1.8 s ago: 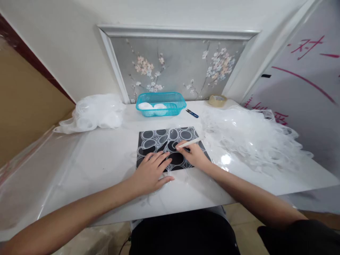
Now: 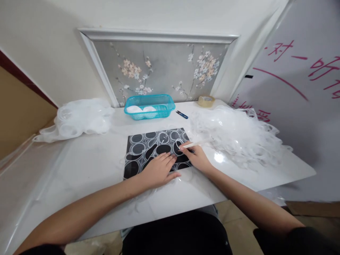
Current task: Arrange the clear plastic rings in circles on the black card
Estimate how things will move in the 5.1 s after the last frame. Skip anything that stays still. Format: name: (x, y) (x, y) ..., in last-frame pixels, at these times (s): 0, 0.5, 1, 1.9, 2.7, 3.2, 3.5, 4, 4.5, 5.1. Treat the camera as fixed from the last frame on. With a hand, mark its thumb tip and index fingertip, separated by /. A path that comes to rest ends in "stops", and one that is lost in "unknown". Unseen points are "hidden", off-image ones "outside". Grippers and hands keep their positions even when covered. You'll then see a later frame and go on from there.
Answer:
white pen-like craft tool: (190, 145) (186, 148) (182, 151) (202, 141) (196, 127) (195, 131) (196, 131) (192, 130) (192, 150) (199, 140)
left hand: (181, 176)/(176, 158) (180, 177)/(176, 160) (179, 179)/(175, 160) (194, 174)/(188, 158) (184, 145)/(182, 144) (183, 143)/(179, 144) (179, 140)/(179, 146) (180, 147)/(180, 146) (185, 166)/(188, 154) (183, 145)/(183, 145)
right hand: (181, 146)/(179, 149) (179, 150)/(177, 154) (186, 145)/(179, 145) (197, 142)/(194, 144) (186, 134)/(184, 137) (184, 136)/(182, 139) (187, 134)/(184, 137) (188, 134)/(186, 137) (193, 165)/(192, 171) (197, 149)/(192, 153)

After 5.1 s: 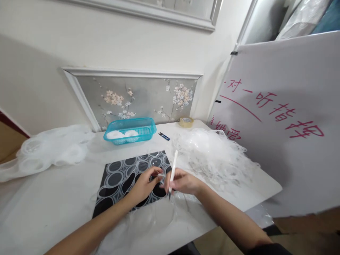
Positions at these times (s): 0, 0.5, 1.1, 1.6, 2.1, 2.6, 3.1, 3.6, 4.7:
white pen-like craft tool: (173, 172) (186, 164) (186, 167) (201, 152) (183, 166) (156, 182) (163, 167) (169, 167) (166, 167)
sheet of clear plastic rings: (134, 191) (140, 193) (140, 193) (140, 192) (137, 198) stops
loose clear plastic rings: hidden hidden hidden hidden (173, 177) (150, 185) (144, 172) (127, 166) (80, 186)
left hand: (162, 175)/(163, 174) (173, 203)/(173, 184) (173, 203)/(172, 185) (172, 203)/(172, 185) (159, 176)/(162, 167) (157, 191)/(164, 180) (134, 171)/(136, 173) (120, 164)/(126, 148) (81, 157)/(93, 164)
right hand: (170, 183)/(167, 187) (174, 170)/(171, 173) (173, 172)/(172, 174) (192, 152)/(189, 150) (175, 166)/(174, 166) (155, 198)/(153, 204) (161, 169)/(161, 170) (168, 174)/(168, 176) (162, 169)/(163, 169)

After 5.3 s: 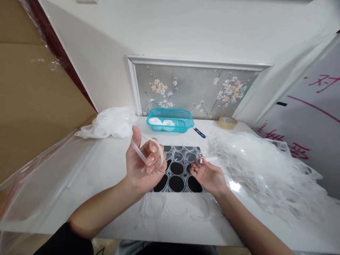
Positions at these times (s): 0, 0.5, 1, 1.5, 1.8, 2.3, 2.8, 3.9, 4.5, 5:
white pen-like craft tool: (209, 159) (212, 157) (203, 160) (203, 168) (204, 170) (203, 164) (207, 158) (234, 199) (167, 155) (161, 159)
sheet of clear plastic rings: (176, 181) (176, 181) (176, 181) (176, 181) (176, 181) (176, 181) (176, 181) (176, 189) (170, 185) (169, 184)
loose clear plastic rings: (148, 151) (162, 136) (158, 139) (162, 172) (163, 170) (171, 119) hidden hidden hidden hidden
left hand: (138, 123)/(154, 150) (165, 124)/(169, 136) (161, 132)/(162, 142) (166, 173)/(156, 176) (169, 166)/(164, 174) (175, 118)/(171, 120) (176, 120)/(172, 121) unknown
right hand: (203, 159)/(203, 158) (205, 157)/(205, 157) (196, 162)/(194, 165) (189, 171)/(185, 174) (189, 172)/(185, 174) (190, 164)/(187, 168) (193, 159)/(190, 161) (230, 217)/(232, 223) (154, 164)/(155, 164) (147, 168)/(148, 170)

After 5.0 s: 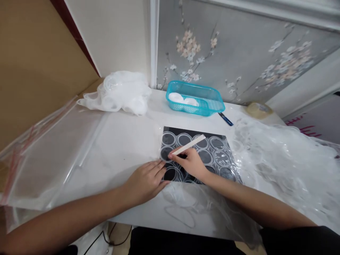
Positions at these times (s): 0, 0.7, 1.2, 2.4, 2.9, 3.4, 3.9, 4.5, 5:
white pen-like craft tool: (187, 146) (229, 124) (208, 153) (242, 157) (226, 156) (255, 143) (255, 162) (239, 158) (257, 152)
sheet of clear plastic rings: (194, 174) (196, 173) (198, 173) (193, 169) (191, 169) (196, 170) (192, 167) (189, 165) (194, 167)
left hand: (171, 181)/(167, 169) (172, 187)/(168, 170) (184, 192)/(181, 170) (207, 194)/(202, 169) (204, 192)/(200, 170) (205, 200)/(200, 171) (227, 197)/(218, 171) (228, 193)/(218, 169) (224, 201)/(218, 169)
right hand: (170, 155)/(169, 156) (200, 125)/(194, 126) (189, 155)/(187, 157) (219, 152)/(213, 151) (210, 156)/(205, 157) (237, 142)/(229, 140) (234, 156)/(227, 156) (229, 157)/(222, 156) (252, 148)/(242, 145)

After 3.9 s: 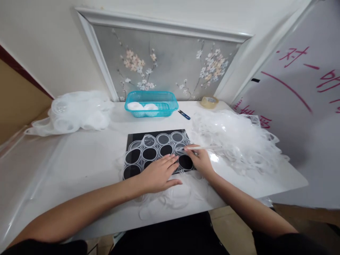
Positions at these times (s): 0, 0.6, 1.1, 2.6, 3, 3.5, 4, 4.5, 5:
white pen-like craft tool: (201, 147) (191, 148) (201, 139) (206, 150) (201, 155) (243, 110) (220, 124) (200, 136) (195, 144)
left hand: (182, 184)/(178, 164) (185, 180)/(180, 162) (184, 188)/(180, 162) (190, 185)/(183, 165) (191, 190)/(184, 165) (182, 181)/(182, 163) (134, 145)/(132, 146) (138, 150)/(136, 137) (151, 204)/(153, 172)
right hand: (186, 147)/(183, 149) (183, 149)/(180, 150) (197, 137)/(191, 136) (193, 153)/(190, 153) (196, 146)/(191, 145) (232, 118)/(232, 117) unknown

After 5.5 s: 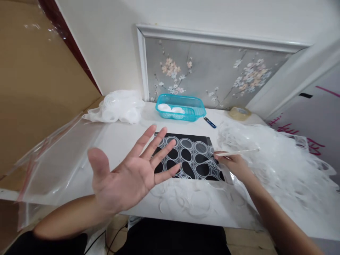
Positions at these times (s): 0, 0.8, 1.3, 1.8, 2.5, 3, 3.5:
white pen-like craft tool: (236, 152) (242, 155) (238, 143) (233, 133) (173, 145) (173, 146) (168, 166)
left hand: (161, 164)/(157, 126) (152, 142)/(177, 131) (165, 136)/(162, 131) (153, 133)/(153, 133) (178, 190)/(168, 165) (178, 188)/(170, 165) (177, 190)/(169, 168)

